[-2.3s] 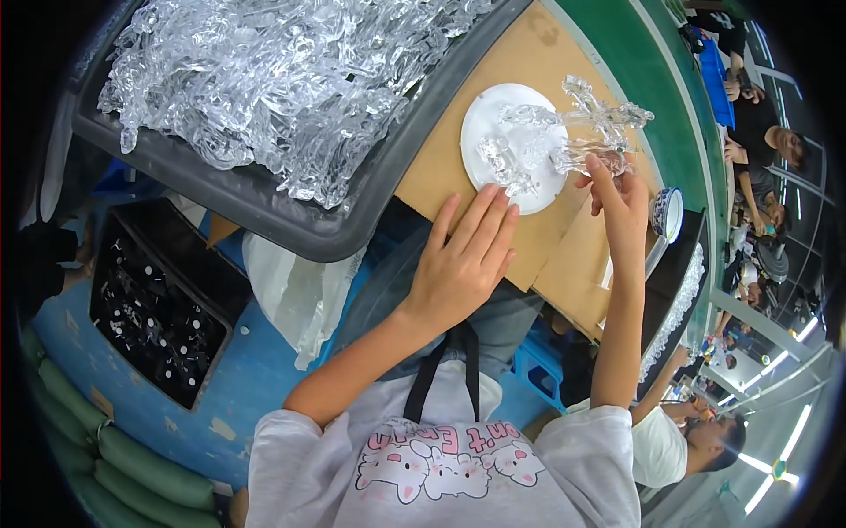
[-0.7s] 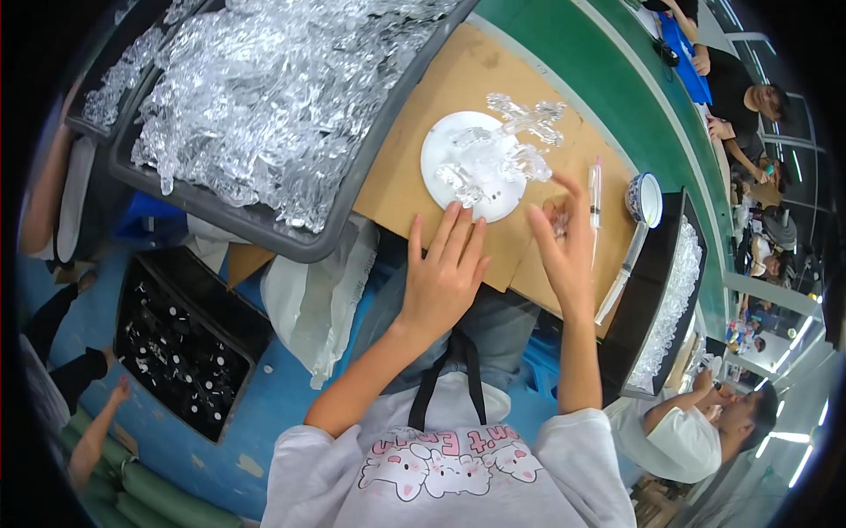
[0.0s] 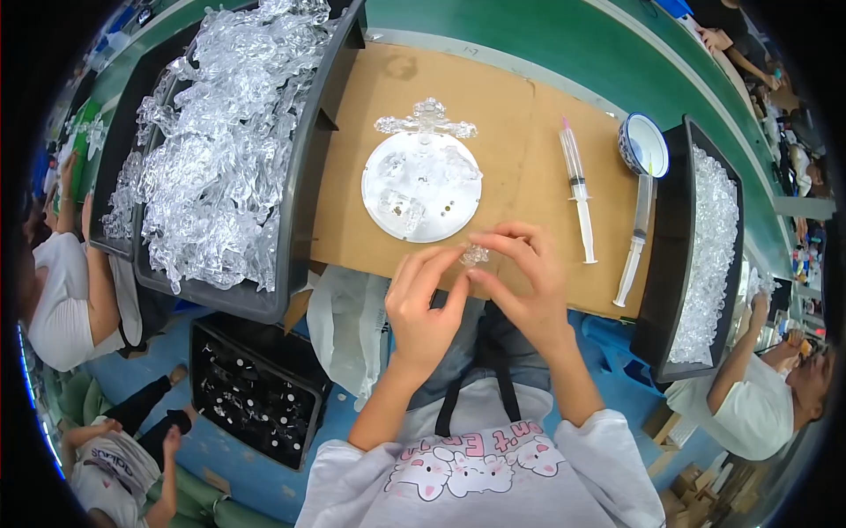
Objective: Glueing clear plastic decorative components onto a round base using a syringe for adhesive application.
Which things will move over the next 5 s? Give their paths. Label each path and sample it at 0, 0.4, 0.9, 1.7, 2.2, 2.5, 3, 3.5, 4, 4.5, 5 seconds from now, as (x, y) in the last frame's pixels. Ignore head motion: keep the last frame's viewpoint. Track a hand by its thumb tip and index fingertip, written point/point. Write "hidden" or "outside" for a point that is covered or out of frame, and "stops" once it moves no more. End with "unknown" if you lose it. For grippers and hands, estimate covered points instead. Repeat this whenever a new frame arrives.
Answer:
clear plastic figurine: (455, 164) (455, 164) (446, 171) (439, 176) (435, 169) stops
small clear plastic ornament: (475, 255) (451, 207) (449, 209) (433, 211) (437, 209) stops
syringe with pink needle: (578, 189) (578, 189) (578, 189) (573, 191) (524, 302) (520, 299) (524, 295) (534, 289) (537, 282) (540, 278) (542, 285)
left hand: (465, 270)/(459, 248) (399, 242)/(387, 213) (415, 251)/(403, 222) (421, 234)/(430, 223) (420, 232)/(431, 221) (421, 234)/(432, 222) (422, 237)/(433, 224) (424, 230)/(433, 220) (422, 228)/(432, 218) (422, 229)/(432, 219) (407, 237)/(432, 220)
right hand: (483, 262)/(481, 232) (457, 215)/(459, 198) (457, 215)/(457, 201) (572, 227)/(573, 201) (538, 332)/(531, 316) (535, 329)/(528, 313) (544, 329)/(536, 313) (558, 325)/(546, 310) (563, 322)/(552, 307) (566, 317)/(553, 302) (568, 318)/(556, 302)

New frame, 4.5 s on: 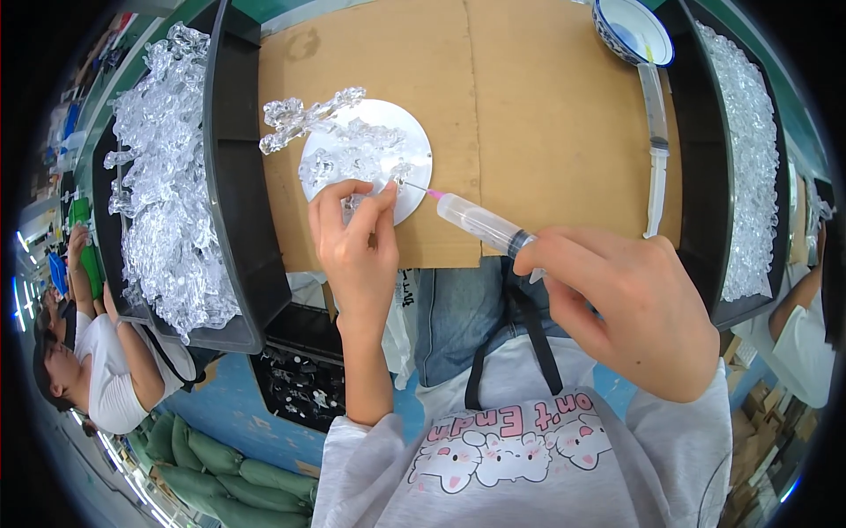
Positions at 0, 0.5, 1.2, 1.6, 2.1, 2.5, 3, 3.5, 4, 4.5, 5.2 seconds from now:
white round base with clear cross: (366, 164) (365, 164) (372, 163) (376, 162) (373, 164) (370, 164) (361, 161) (352, 158) (349, 157) (359, 157) (362, 155)
clear plastic figurine: (369, 137) (366, 138) (364, 140) (373, 140) (372, 138) (368, 138) (341, 131) (325, 127) (322, 125) (351, 125) (359, 123)
small clear plastic ornament: (399, 173) (398, 175) (399, 178) (400, 177) (398, 178) (394, 176) (376, 174) (368, 167) (367, 162) (384, 169) (389, 167)
syringe with pink needle: (516, 243) (526, 247) (537, 220) (526, 214) (525, 204) (525, 200) (526, 187) (502, 176) (487, 170) (512, 175) (516, 172)
left hand: (387, 205)/(392, 191) (374, 218)/(391, 193) (358, 199)/(342, 174) (363, 155)/(358, 124) (360, 154)/(356, 127) (355, 144)/(347, 122) (317, 130)/(305, 116) (293, 121)/(288, 111) (291, 121)/(286, 110) (337, 126)/(324, 106) (349, 127)/(337, 103)
right hand: (568, 282)/(542, 270) (575, 280)/(552, 265) (569, 254)/(554, 237) (557, 249)/(542, 232) (566, 241)/(549, 227) (570, 235)/(554, 220) (583, 226)/(559, 211) (576, 234)/(546, 220) (576, 224)/(546, 210) (574, 214)/(556, 200) (575, 204)/(565, 191)

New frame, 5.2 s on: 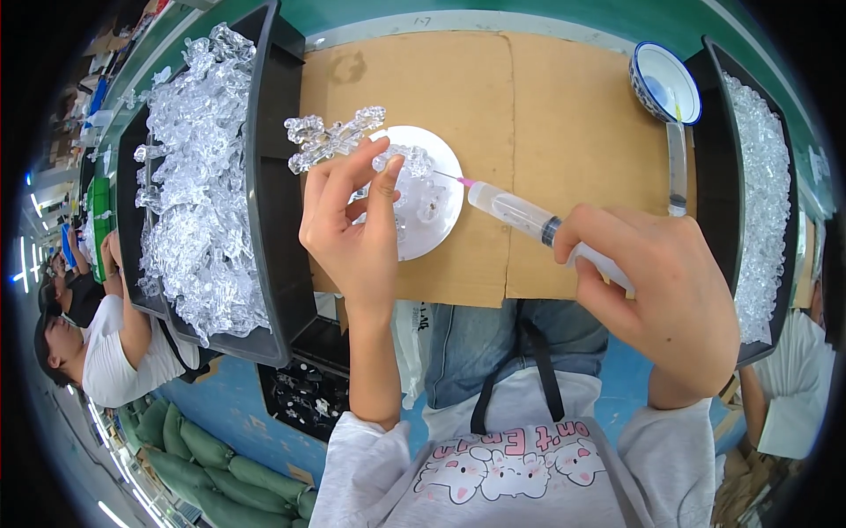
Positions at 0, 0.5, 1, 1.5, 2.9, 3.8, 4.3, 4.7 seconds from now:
white round base with clear cross: (403, 193) (412, 191) (413, 192) (428, 186) (478, 254) outside outside outside
clear plastic figurine: (403, 161) (417, 161) (418, 162) (437, 161) (520, 240) outside hidden hidden
syringe with pink needle: (549, 231) (549, 231) (546, 232) (548, 233) (588, 212) (581, 194) (583, 198) (592, 153)
left hand: (393, 163)/(384, 139) (399, 165)/(390, 141) (401, 167)/(393, 144) (409, 175)/(403, 152) (382, 197)/(367, 169) outside outside (413, 238)/(405, 213)
right hand: (596, 262)/(589, 252) (590, 267)/(591, 253) (583, 269)/(590, 255) (585, 270)/(586, 255) (596, 253)/(601, 229) (588, 234)/(595, 199) (590, 238)/(600, 206) (590, 187)/(601, 146)

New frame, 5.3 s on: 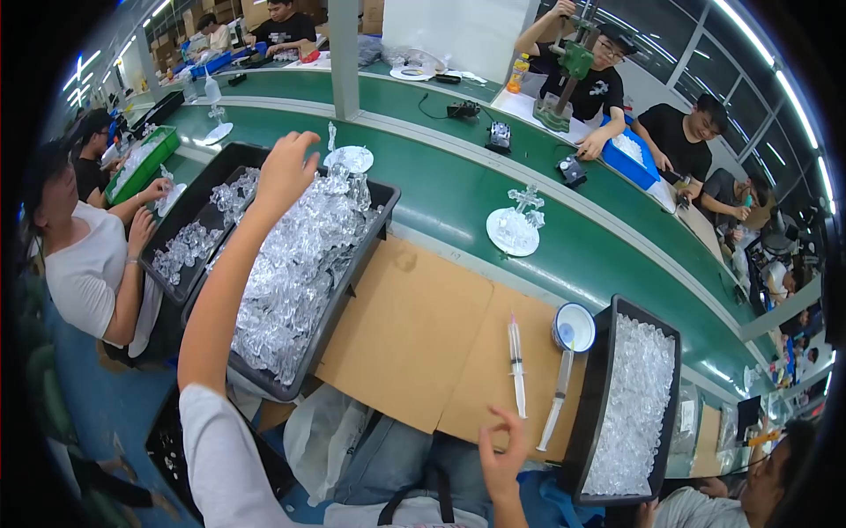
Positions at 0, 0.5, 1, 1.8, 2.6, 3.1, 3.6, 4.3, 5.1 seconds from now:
white round base with clear cross: (348, 161) (348, 161) (381, 148) (390, 335) (390, 335) (390, 335) (391, 341) stops
clear plastic figurine: hidden hidden hidden hidden (374, 377) (452, 374) (444, 325) (420, 333) (428, 329)
left hand: (312, 160)/(314, 146) (333, 151)/(326, 142) (362, 123)/(363, 119) (293, 215)/(299, 196) (341, 385)/(346, 371) (382, 398)/(388, 376) (386, 377)/(389, 355) stops
right hand: (484, 428)/(499, 408) (507, 431)/(515, 420) (508, 442)/(513, 431) (521, 464)/(522, 459) (461, 437)/(444, 428) (458, 376)/(453, 364) (454, 315)/(456, 313) (428, 328)/(442, 323) (438, 319)/(446, 320)

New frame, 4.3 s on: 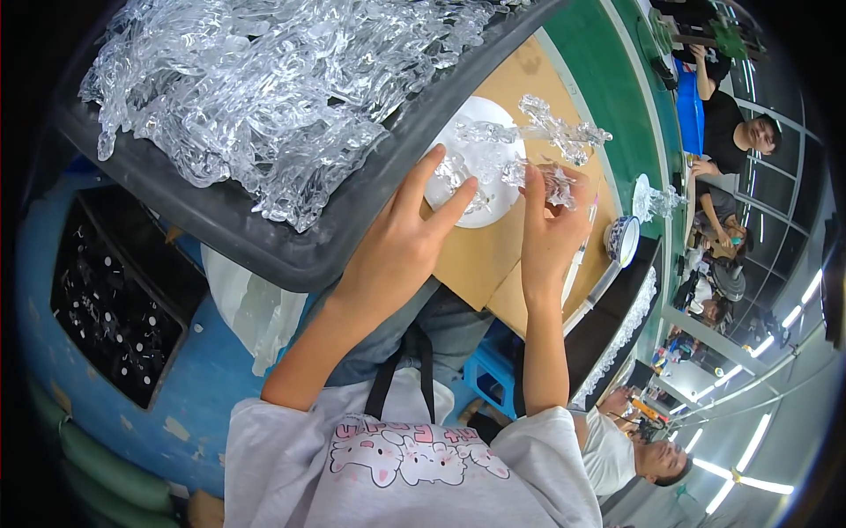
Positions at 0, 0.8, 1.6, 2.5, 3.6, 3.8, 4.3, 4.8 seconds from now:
white round base with clear cross: (468, 162) (470, 162) (471, 163) (508, 180) stops
small clear plastic ornament: hidden hidden hidden hidden hidden hidden (596, 297) (631, 326)
left hand: (437, 216)/(473, 188) (437, 215)/(472, 189) (429, 215)/(470, 184) (461, 290)/(481, 255) (552, 404)/(546, 390) (512, 365)/(505, 344) (477, 323)/(480, 310) (449, 301)/(459, 288)
right hand: (534, 169)/(545, 168) (552, 165)/(544, 164) (526, 173)/(538, 163) (524, 384)/(510, 371) (583, 389)/(583, 378) (601, 304)/(607, 298) (595, 301)/(599, 300) (626, 334)/(635, 327)

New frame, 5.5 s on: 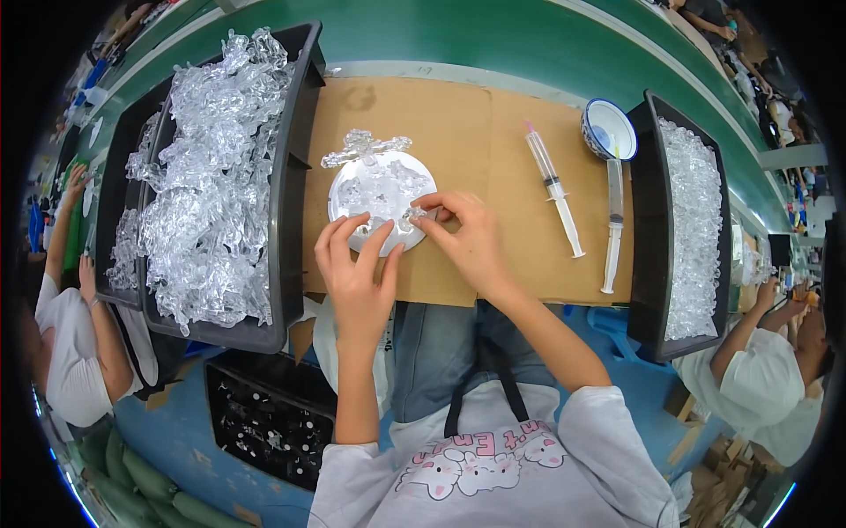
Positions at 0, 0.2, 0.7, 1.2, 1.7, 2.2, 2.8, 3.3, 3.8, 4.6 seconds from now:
syringe with pink needle: (555, 190) (555, 190) (549, 180) (503, 288) (495, 284) (498, 276) (501, 277) (510, 270) (514, 266) (522, 261)
clear plastic figurine: (403, 178) (404, 178) (397, 184) (396, 178) (398, 176) (394, 175) (392, 172) (389, 166) (390, 164) (385, 159)
small clear plastic ornament: (414, 214) (412, 212) (407, 215) (404, 216) (407, 215) (404, 215) (400, 213) (400, 211) stops
left hand: (394, 250)/(390, 228) (401, 237)/(398, 219) (396, 234)/(395, 225) (395, 232)/(394, 225) (407, 252)/(395, 227) (394, 252)/(390, 224) stops
right hand: (417, 223)/(420, 205) (419, 218)/(421, 202) (550, 213)/(551, 187) (521, 313)/(512, 303) (514, 309)/(503, 300) (524, 302)/(512, 288) (526, 301)/(513, 287) (542, 297)/(528, 283) (555, 292)/(535, 281) (565, 284)/(547, 276)

